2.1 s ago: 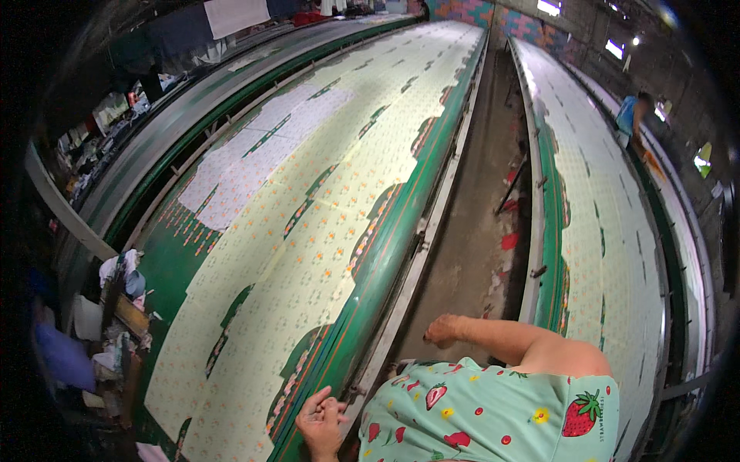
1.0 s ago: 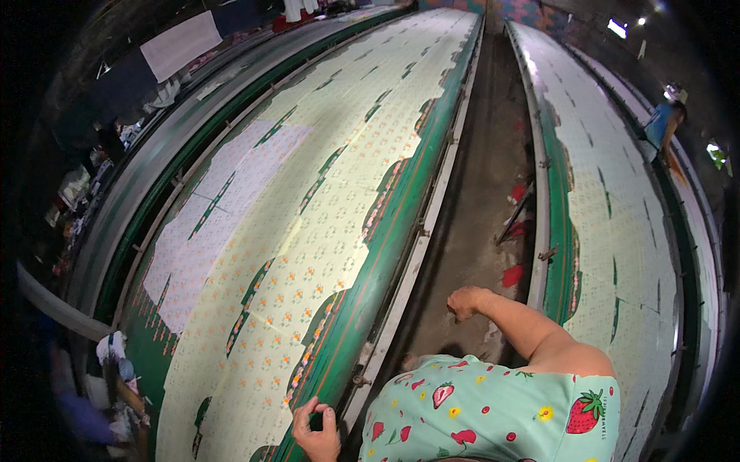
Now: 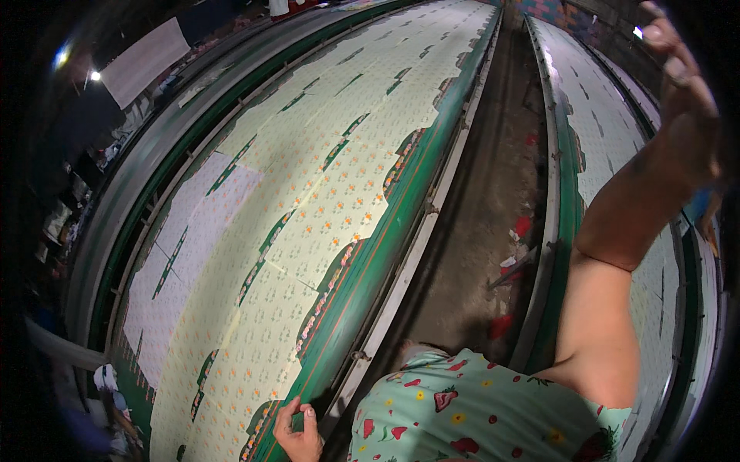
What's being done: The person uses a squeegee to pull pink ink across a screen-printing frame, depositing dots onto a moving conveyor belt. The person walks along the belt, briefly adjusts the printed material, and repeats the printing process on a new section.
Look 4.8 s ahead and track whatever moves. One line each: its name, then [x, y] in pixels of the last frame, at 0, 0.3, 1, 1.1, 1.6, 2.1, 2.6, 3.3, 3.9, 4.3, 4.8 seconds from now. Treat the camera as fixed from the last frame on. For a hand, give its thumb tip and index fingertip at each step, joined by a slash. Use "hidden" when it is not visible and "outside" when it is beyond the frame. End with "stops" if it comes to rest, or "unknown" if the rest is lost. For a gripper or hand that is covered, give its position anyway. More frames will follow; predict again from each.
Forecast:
left hand: [307, 410]/[294, 400] [312, 408]/[300, 400] [318, 388]/[307, 383] [322, 375]/[311, 371] [384, 291]/[373, 290] [395, 256]/[384, 249] [420, 193]/[406, 193] [446, 134]/[439, 128] [454, 115]/[449, 108] [473, 88]/[468, 83] [465, 89]/[456, 79]

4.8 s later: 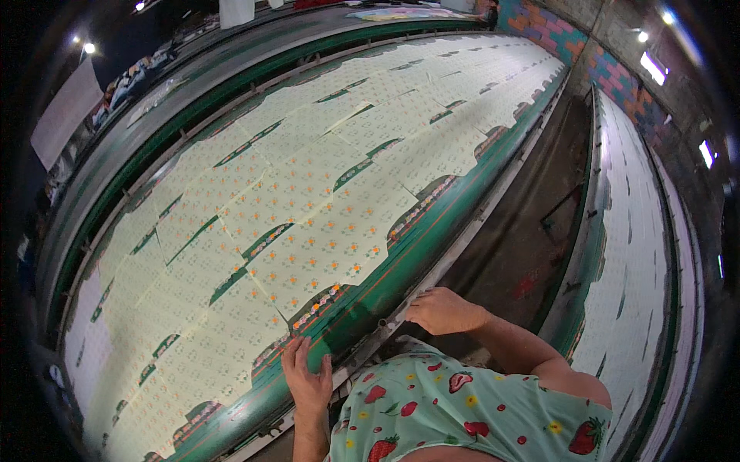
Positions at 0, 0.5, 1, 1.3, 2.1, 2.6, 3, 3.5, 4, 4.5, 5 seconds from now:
pale yellow floral fabric piece: [206, 202] [206, 202] [206, 202] [206, 202] [210, 193] [210, 184] [220, 171] stops
pale yellow floral fabric piece: [295, 139] [295, 139] [295, 139] [295, 139] [295, 139] [295, 139] [295, 139] [300, 137] [304, 130] [306, 116] [306, 116]
left hand: [324, 358]/[308, 339] [333, 338]/[310, 336] [311, 351]/[284, 358] [318, 354]/[290, 359] [326, 346]/[298, 353] [323, 348]/[295, 354] [318, 359]/[293, 363] [314, 367]/[290, 375] [315, 367]/[289, 376] [309, 370]/[284, 376] [301, 347]/[278, 360]
right hand: [417, 323]/[412, 317] [428, 243]/[428, 238] [456, 97]/[455, 105] [370, 166]/[369, 165] [266, 168]/[269, 165] [275, 157]/[273, 156] [352, 102]/[351, 104] [370, 93]/[364, 93] [390, 98]/[387, 98] [395, 103]/[393, 100] [480, 152]/[475, 147]

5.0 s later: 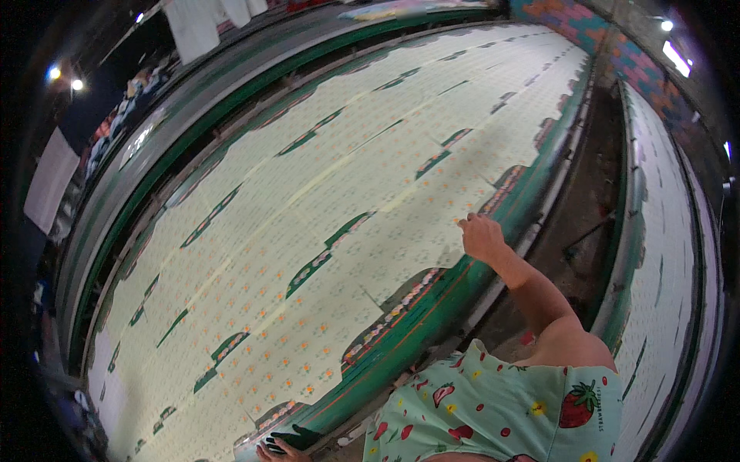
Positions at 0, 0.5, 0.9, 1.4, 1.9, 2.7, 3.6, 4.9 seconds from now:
pale yellow floral fabric piece: [353, 132] [353, 132] [353, 132] [353, 132] [353, 132] [353, 132] [366, 125] [358, 121]
left hand: [278, 437]/[263, 443] [266, 436]/[252, 440] [341, 364]/[316, 368] [421, 295]/[406, 290] [481, 263]/[478, 268] [476, 265]/[480, 274] [481, 267]/[485, 284] [488, 246]/[486, 256]
right hand: [469, 236]/[464, 227] [530, 240]/[526, 233] [553, 208]/[549, 200] [563, 212]/[555, 202] [558, 201]/[546, 193] [469, 116]/[470, 117] [430, 103]/[429, 102] [520, 168]/[518, 163]

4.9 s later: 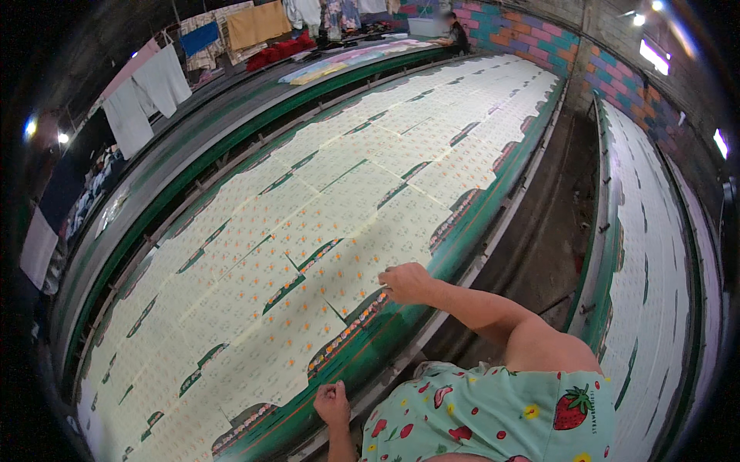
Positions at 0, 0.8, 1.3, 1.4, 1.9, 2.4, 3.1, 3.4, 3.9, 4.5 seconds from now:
left hand: [339, 382]/[338, 390] [332, 390]/[321, 384] [330, 406]/[322, 401] [338, 399]/[334, 397] [438, 318]/[431, 300] [441, 319]/[429, 304] outside outside outside outside
right hand: [386, 291]/[386, 283] [421, 212]/[440, 178] [381, 239]/[375, 235] [351, 307]/[341, 302] [390, 427]/[378, 431] [405, 434]/[398, 450] outside outside outside outside

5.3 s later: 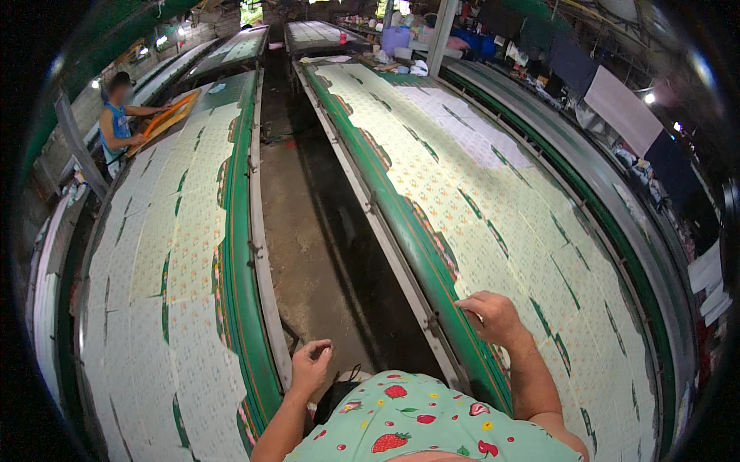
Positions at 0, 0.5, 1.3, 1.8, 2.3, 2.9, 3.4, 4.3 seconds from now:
left hand: [328, 351]/[328, 344] [303, 265]/[306, 261] [310, 166]/[308, 169] [311, 137]/[314, 132] [306, 124]/[309, 124] [302, 104]/[304, 106] [298, 98]/[301, 99] [288, 68]/[289, 69]
right hand: [470, 314]/[462, 305] [449, 243]/[442, 236] [401, 162]/[394, 155] [392, 144]/[387, 137] [364, 121]/[360, 116] [356, 103]/[353, 100] [338, 88]/[335, 86] [330, 57]/[329, 57]

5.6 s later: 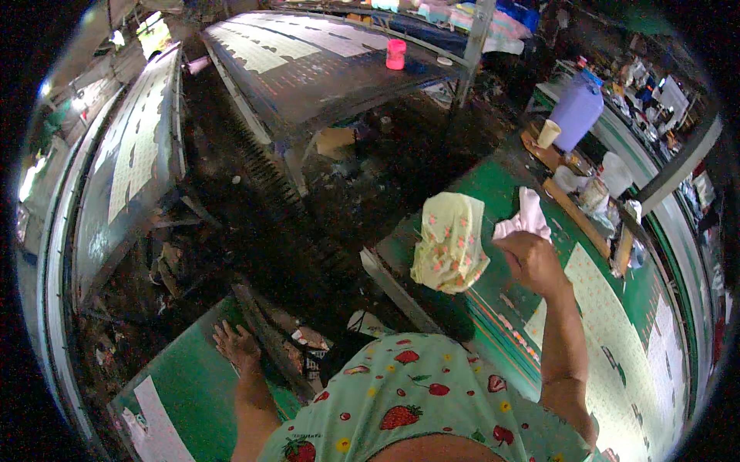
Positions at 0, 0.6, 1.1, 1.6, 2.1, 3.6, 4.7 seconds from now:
left hand: [235, 328]/[220, 320] [241, 344]/[222, 335] [230, 333]/[209, 327] [214, 316]/[198, 312] [173, 220]/[168, 213] [164, 177]/[157, 178] [157, 132]/[154, 133]
right hand: [509, 255]/[499, 245] [343, 196]/[335, 194] [257, 166]/[249, 168] [247, 112]/[243, 114] [211, 112]/[207, 114] [168, 147]/[166, 153] [167, 122]/[166, 125]

